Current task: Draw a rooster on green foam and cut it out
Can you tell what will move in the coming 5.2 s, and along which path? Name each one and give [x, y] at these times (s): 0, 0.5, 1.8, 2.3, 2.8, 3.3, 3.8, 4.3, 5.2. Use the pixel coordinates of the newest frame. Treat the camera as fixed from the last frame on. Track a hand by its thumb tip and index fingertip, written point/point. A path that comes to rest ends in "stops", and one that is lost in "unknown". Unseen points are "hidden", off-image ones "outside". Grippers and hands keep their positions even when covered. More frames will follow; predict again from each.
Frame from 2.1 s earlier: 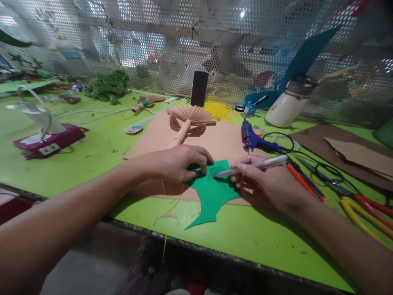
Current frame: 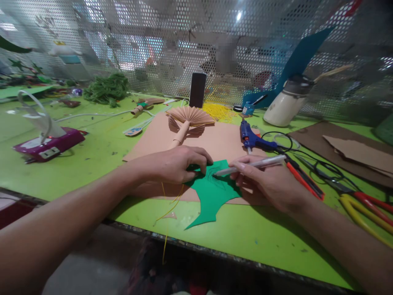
silver marker pen: [251, 166] [250, 166] [250, 167] [250, 167] [247, 173] [245, 172] [246, 169] [248, 168] [248, 166]
right hand: [231, 164]/[230, 170] [230, 165]/[231, 171] [230, 167]/[232, 175] [231, 165]/[232, 171] [227, 170]/[230, 177] [227, 170]/[230, 178] [225, 169]/[226, 174] [229, 166]/[230, 174] [230, 164]/[229, 168]

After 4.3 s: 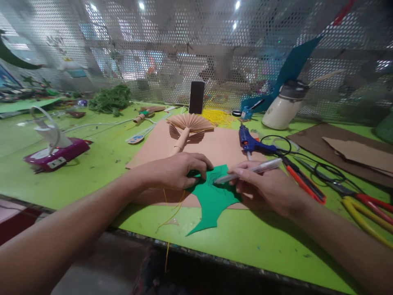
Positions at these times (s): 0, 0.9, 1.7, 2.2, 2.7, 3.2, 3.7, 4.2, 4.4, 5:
right hand: [229, 171]/[230, 179] [229, 169]/[229, 172] [226, 175]/[230, 182] [226, 172]/[225, 177] [226, 169]/[224, 174] [226, 169]/[224, 173] [225, 171]/[224, 173] [231, 167]/[229, 174] [227, 172]/[226, 179] [231, 169]/[231, 176]

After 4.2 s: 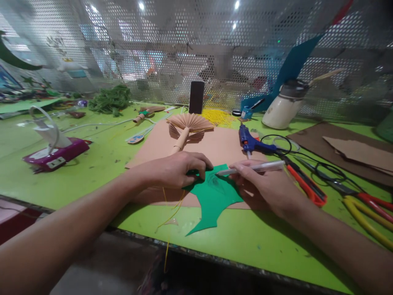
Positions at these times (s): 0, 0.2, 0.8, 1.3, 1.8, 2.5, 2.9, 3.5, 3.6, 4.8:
green foam sheet: [213, 196] [212, 196] [213, 195] [213, 195] [212, 195] [213, 194] [212, 194] [211, 193] [210, 194] [220, 218]
silver marker pen: [251, 169] [244, 178] [252, 169] [252, 169] [251, 171] [258, 173] [256, 173] [258, 178] [258, 176] [259, 173]
left hand: [192, 179]/[201, 184] [194, 179]/[201, 184] [192, 178]/[201, 184] [195, 178]/[201, 184] [191, 178]/[201, 184] [194, 178]/[201, 185] [195, 178]/[201, 183] [200, 183]/[192, 175] [195, 178]/[192, 171] [202, 197]/[210, 200]
right hand: [231, 166]/[229, 173] [227, 172]/[226, 179] [231, 169]/[231, 176] [233, 167]/[233, 174] [233, 171]/[234, 176] [238, 171]/[244, 178] [237, 170]/[240, 180] [238, 176]/[242, 184] [240, 174]/[243, 180] [237, 168]/[238, 173]

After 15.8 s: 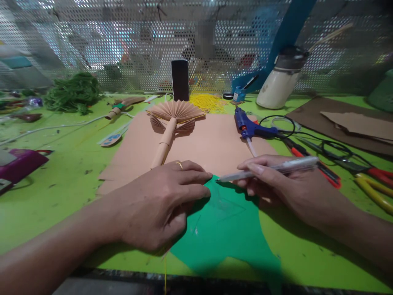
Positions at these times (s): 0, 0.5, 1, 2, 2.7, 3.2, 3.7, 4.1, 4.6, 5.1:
right hand: [244, 164]/[237, 176] [243, 167]/[238, 179] [243, 168]/[238, 180] [243, 169]/[238, 180] [244, 166]/[238, 180] [243, 165]/[239, 177] [242, 166]/[236, 176] [241, 167]/[237, 181] [240, 167]/[238, 182] [239, 172]/[236, 184]

